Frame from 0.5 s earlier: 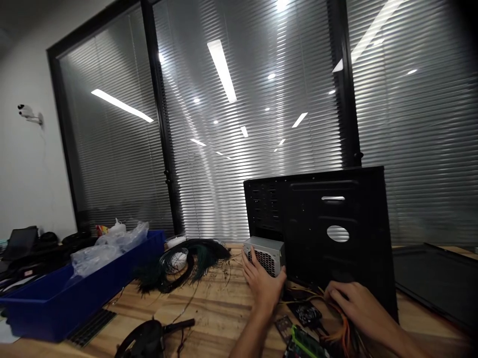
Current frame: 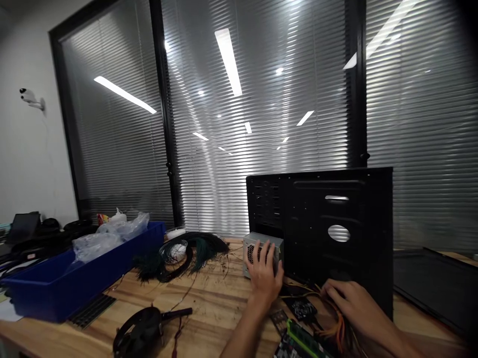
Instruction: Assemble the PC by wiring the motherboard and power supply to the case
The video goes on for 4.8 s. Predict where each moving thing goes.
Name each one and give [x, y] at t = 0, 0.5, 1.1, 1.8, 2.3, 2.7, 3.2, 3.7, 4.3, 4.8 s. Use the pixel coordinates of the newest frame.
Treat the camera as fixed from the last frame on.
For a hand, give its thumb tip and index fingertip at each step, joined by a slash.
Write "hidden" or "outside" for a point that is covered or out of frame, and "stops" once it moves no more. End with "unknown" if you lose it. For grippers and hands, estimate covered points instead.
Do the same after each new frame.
left hand: [278, 261]/[275, 244] [275, 256]/[275, 246] [274, 254]/[274, 249] [274, 254]/[275, 251] [273, 254]/[275, 251] [273, 252]/[273, 252] [275, 256]/[274, 251] [279, 255]/[274, 261] [279, 259]/[273, 245] [277, 262]/[269, 248]
right hand: [325, 285]/[324, 302] [323, 285]/[326, 302] [323, 285]/[326, 302] [324, 285]/[325, 301] [324, 286]/[325, 301] [323, 285]/[326, 301] [324, 287]/[328, 301] [322, 285]/[328, 302] [324, 283]/[322, 289] [281, 253]/[282, 260]

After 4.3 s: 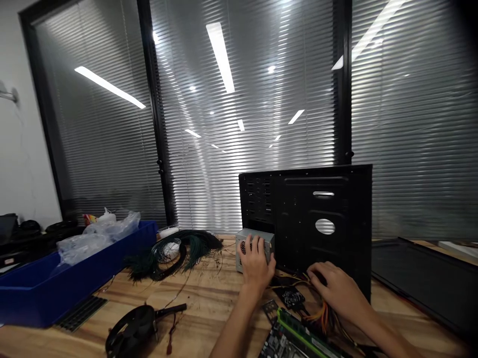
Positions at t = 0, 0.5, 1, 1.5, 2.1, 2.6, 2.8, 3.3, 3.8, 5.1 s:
left hand: [271, 252]/[265, 239] [269, 255]/[261, 242] [266, 256]/[261, 242] [266, 255]/[260, 243] [266, 255]/[259, 242] [250, 249]/[243, 238] [237, 247]/[229, 241] [235, 248]/[229, 248] [237, 248]/[232, 249] [239, 248]/[235, 250]
right hand: [311, 272]/[310, 278] [272, 247]/[274, 253] [271, 248]/[273, 253] [274, 245]/[275, 250] [287, 246]/[280, 249] [276, 252]/[277, 254] [274, 249]/[274, 250] [274, 244]/[273, 247] stops

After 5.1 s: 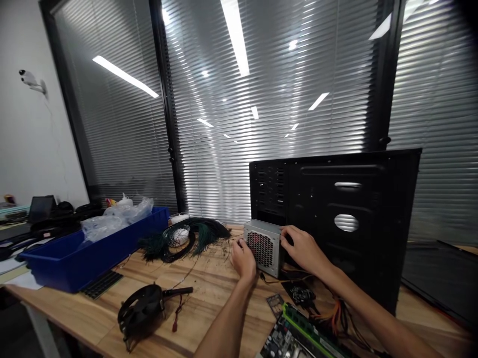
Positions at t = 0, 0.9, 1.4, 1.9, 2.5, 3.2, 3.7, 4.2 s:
right hand: [283, 237]/[282, 240] [285, 238]/[286, 242] [284, 237]/[285, 241] [284, 238]/[284, 242] [285, 237]/[286, 243] [303, 241]/[304, 245] unknown

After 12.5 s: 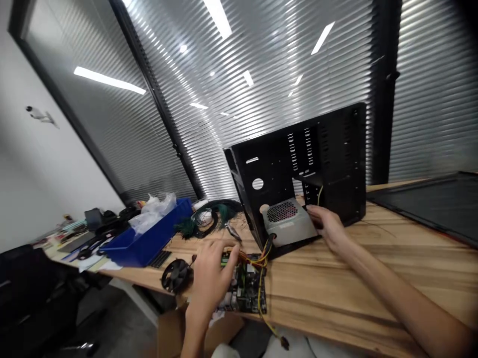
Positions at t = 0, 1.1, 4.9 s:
grey power supply unit: [288, 225] [290, 223] [277, 219]
black and green motherboard: [240, 284] [230, 273] [220, 259]
bundle of orange, yellow and black power cables: [259, 261] [259, 261] [239, 242]
left hand: [237, 250]/[237, 251] [248, 288]/[237, 271] [264, 245]/[265, 239]
right hand: [304, 208]/[302, 206] [299, 223]/[307, 214] [282, 212]/[286, 210]

